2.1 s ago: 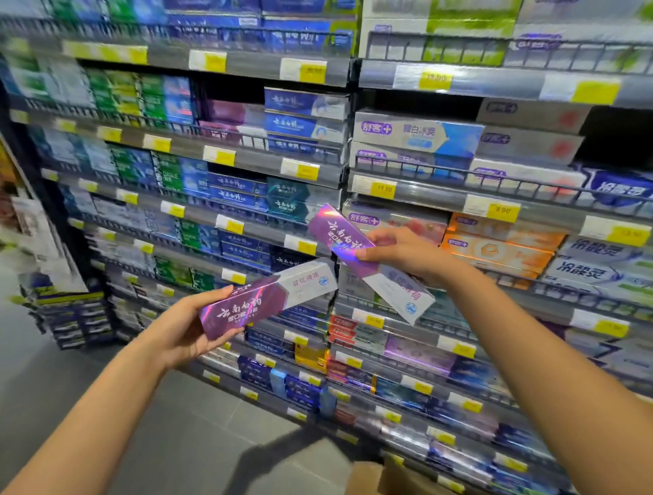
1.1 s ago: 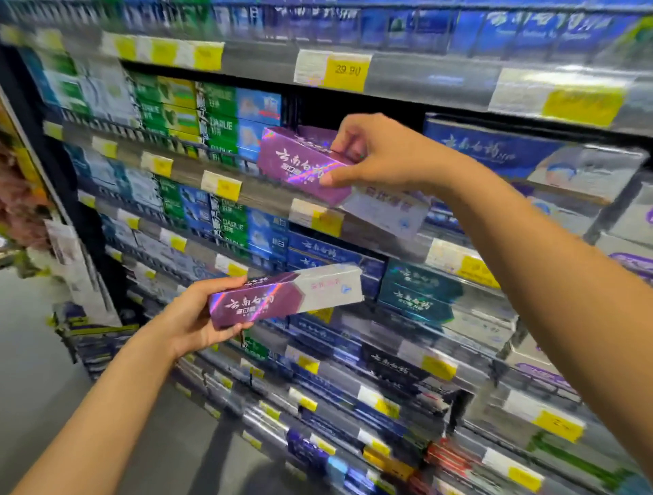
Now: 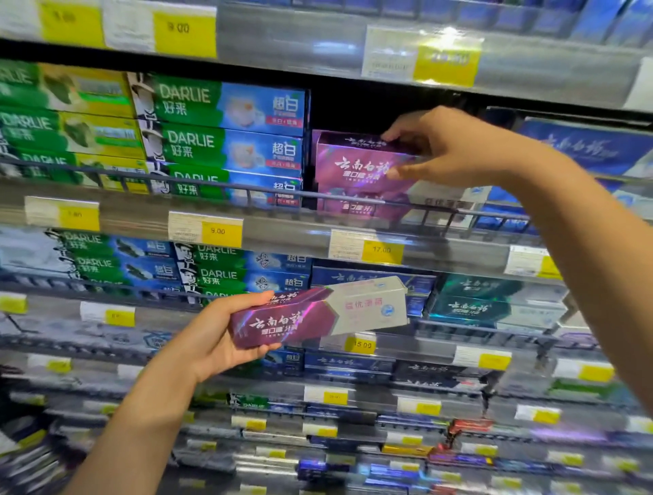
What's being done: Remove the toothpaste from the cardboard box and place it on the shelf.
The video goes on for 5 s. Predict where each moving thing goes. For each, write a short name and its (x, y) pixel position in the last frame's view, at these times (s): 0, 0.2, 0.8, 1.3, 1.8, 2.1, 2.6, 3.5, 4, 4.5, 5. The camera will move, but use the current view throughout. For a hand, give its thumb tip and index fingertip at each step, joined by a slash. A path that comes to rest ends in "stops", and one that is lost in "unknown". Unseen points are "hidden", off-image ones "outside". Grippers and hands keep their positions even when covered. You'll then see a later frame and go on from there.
purple and silver toothpaste box: (320, 311) (322, 307) (316, 302) (319, 297) (346, 253) (402, 199) (442, 130) (414, 131) (410, 137) (408, 122) (409, 124)
left hand: (276, 301)/(283, 311) (279, 296)/(285, 306) (273, 290)/(282, 301) (275, 282)/(283, 295) (294, 236)/(303, 254) (319, 188)/(332, 195) (356, 124)/(344, 111) (347, 137)/(315, 105) (347, 148)/(329, 97) (334, 120)/(301, 104) (347, 156)/(314, 90)
right hand: (387, 169)/(379, 134) (385, 167)/(376, 137) (387, 167)/(377, 138) (381, 174)/(383, 139) (399, 261)/(399, 217) (467, 218)/(459, 178) (502, 139)/(552, 114) (462, 142)/(490, 122) (452, 167)/(464, 137) (458, 134)/(474, 121) (460, 123)/(470, 115)

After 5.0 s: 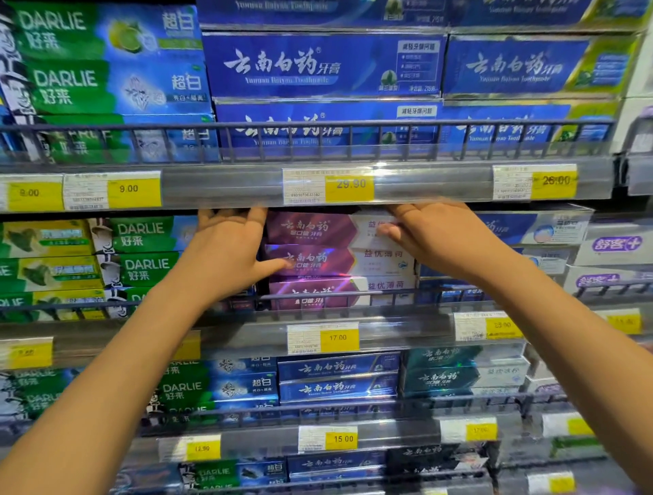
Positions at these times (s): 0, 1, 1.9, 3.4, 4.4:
left hand: (291, 259)/(256, 208) (293, 261)/(268, 202) (301, 257)/(253, 220) outside outside
right hand: (376, 224)/(387, 213) (371, 222)/(382, 202) (391, 233)/(431, 228) outside outside

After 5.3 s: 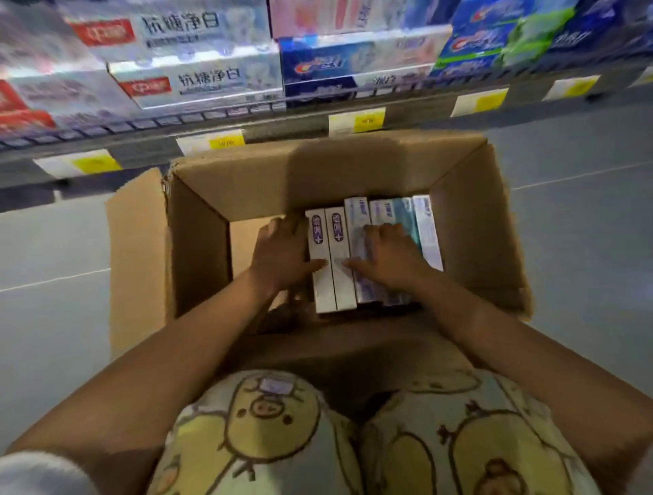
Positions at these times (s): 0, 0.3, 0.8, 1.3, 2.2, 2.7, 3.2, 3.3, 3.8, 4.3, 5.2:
white toothpaste box with red flower: (320, 260) (325, 276) (317, 280) (365, 246) (392, 229) (394, 232) (407, 243) (411, 246) (427, 232) hidden hidden
white toothpaste box with red flower: (341, 258) (341, 258) (341, 258) (341, 258) (341, 258) (337, 278) (335, 265) (332, 264) (332, 234) hidden hidden
left hand: (325, 259)/(309, 214) (339, 248)/(317, 214) (325, 240)/(306, 220) (331, 209)/(322, 180) (338, 211)/(331, 209) (339, 245)/(316, 220) (333, 215)/(336, 219) (336, 214)/(335, 216) (333, 178)/(328, 186) unknown
right hand: (342, 260)/(365, 228) (346, 251)/(365, 217) (345, 244)/(359, 211) (355, 233)/(344, 218) (375, 244)/(382, 221) (378, 242)/(387, 223) (391, 229)/(392, 229) (400, 229)/(394, 238) (418, 231)/(408, 235) unknown

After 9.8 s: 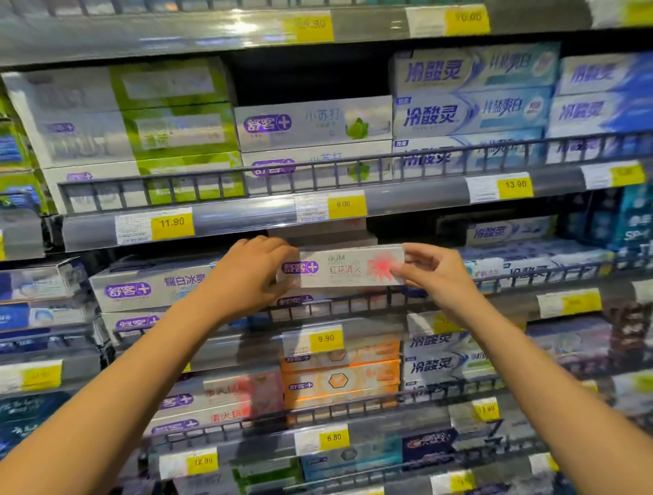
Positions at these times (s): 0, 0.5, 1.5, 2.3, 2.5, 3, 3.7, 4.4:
white toothpaste box with red flower: (341, 267) (331, 267) stops
left hand: (298, 282)/(299, 251) (281, 285)/(286, 254) (370, 340)/(330, 308) outside outside outside outside outside
right hand: (390, 266)/(394, 249) (377, 261)/(382, 237) (415, 354)/(425, 305) outside outside outside outside outside

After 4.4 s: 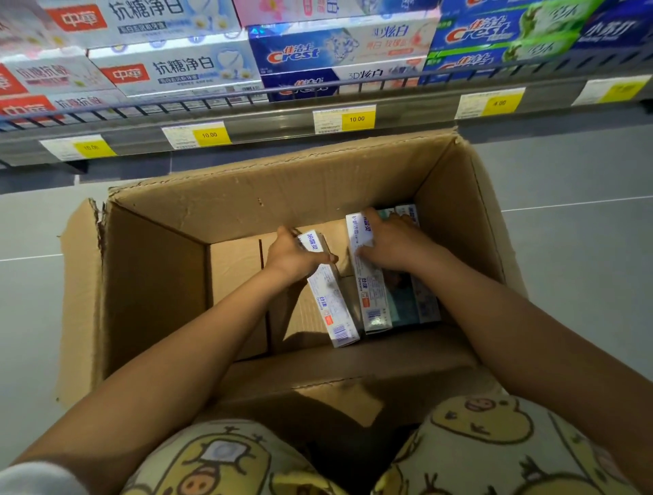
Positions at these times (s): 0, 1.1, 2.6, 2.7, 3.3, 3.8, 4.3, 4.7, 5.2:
blue and white toothpaste box: (329, 289) (285, 288) hidden hidden hidden hidden hidden hidden hidden
left hand: (336, 257)/(299, 233) (264, 255)/(257, 230) unknown
right hand: (356, 247)/(361, 213) (332, 235)/(359, 223) unknown

